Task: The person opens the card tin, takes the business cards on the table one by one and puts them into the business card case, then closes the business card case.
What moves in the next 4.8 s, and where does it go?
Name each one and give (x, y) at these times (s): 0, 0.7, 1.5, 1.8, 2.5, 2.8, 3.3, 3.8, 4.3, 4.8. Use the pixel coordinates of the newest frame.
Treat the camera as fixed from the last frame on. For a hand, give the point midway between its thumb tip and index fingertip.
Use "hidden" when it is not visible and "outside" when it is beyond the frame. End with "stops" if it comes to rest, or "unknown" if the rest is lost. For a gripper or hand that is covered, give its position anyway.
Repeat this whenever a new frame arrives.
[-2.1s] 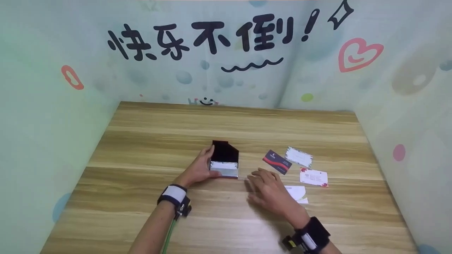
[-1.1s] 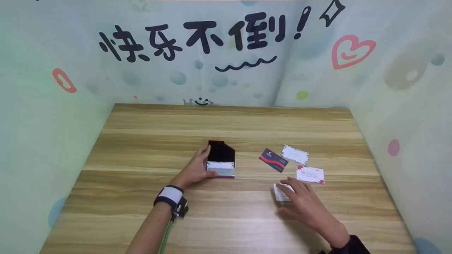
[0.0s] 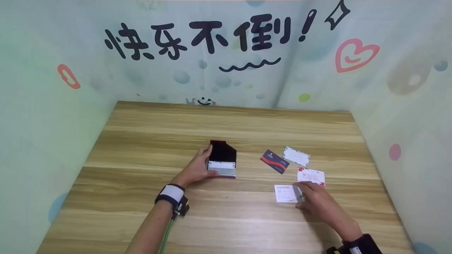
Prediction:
plain white business card: (290, 194) (289, 195) (284, 194) (281, 193) (275, 187) (272, 185) (267, 179) (259, 173) (250, 166) (239, 161)
right hand: (294, 189) (292, 191) (287, 193) (286, 192) (279, 185) (277, 184) (272, 177) (265, 170) (255, 162) (245, 158)

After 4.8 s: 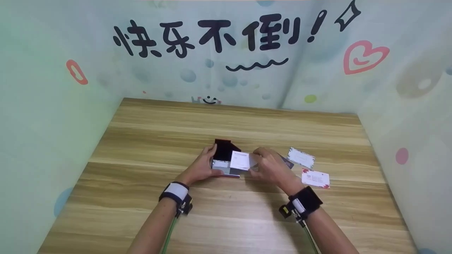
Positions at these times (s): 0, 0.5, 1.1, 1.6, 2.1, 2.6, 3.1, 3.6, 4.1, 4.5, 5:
plain white business card: (244, 161) (234, 159) (227, 160) (226, 159) (226, 159) (225, 160) (225, 163) stops
right hand: (249, 158) (238, 156) (233, 157) (231, 156) (231, 156) (232, 157) (228, 162) (227, 165) (228, 164) (236, 158) (252, 157)

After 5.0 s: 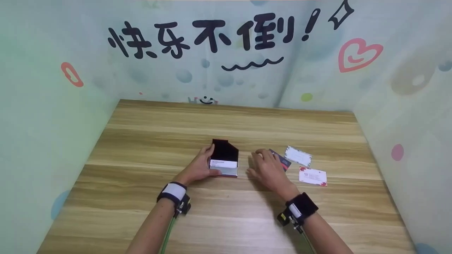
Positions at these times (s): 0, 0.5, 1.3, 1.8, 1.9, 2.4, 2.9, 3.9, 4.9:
dark business card with red stripe: (281, 161) (281, 161) (277, 161) (277, 159) (277, 160) (274, 163) (274, 162) (264, 159) (240, 156)
right hand: (249, 157) (264, 158) (278, 157) (280, 158) (281, 158) (278, 160) (278, 161) (270, 156) (248, 150)

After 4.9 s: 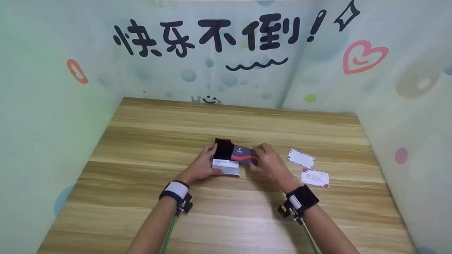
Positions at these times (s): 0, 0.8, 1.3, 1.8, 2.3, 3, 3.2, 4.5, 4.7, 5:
dark business card with red stripe: (244, 155) (231, 157) (226, 158) (226, 158) (225, 158) (225, 159) (225, 160) (225, 163) stops
right hand: (251, 150) (237, 151) (232, 151) (230, 153) (230, 155) (229, 156) (228, 159) (229, 165) (234, 164) (243, 166)

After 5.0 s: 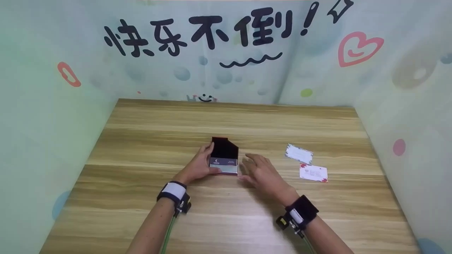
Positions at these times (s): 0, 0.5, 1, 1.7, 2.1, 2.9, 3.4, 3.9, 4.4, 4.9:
white business card with red flowers: (314, 173) (314, 173) (314, 173) (314, 173) (313, 172) (312, 173) (310, 174) (308, 174) (304, 169) (298, 158)
right hand: (240, 163) (263, 170) (284, 170) (307, 171) (312, 169) (315, 169) (313, 170) (311, 170) (308, 166) (302, 154)

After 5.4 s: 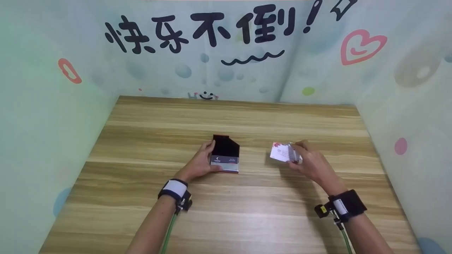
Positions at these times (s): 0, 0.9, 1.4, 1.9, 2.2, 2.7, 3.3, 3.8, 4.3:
white business card with red flowers: (285, 153) (256, 157) (248, 156) (236, 155) (230, 155) (225, 155) stops
right hand: (288, 149) (259, 152) (251, 150) (238, 149) (232, 149) (228, 149) stops

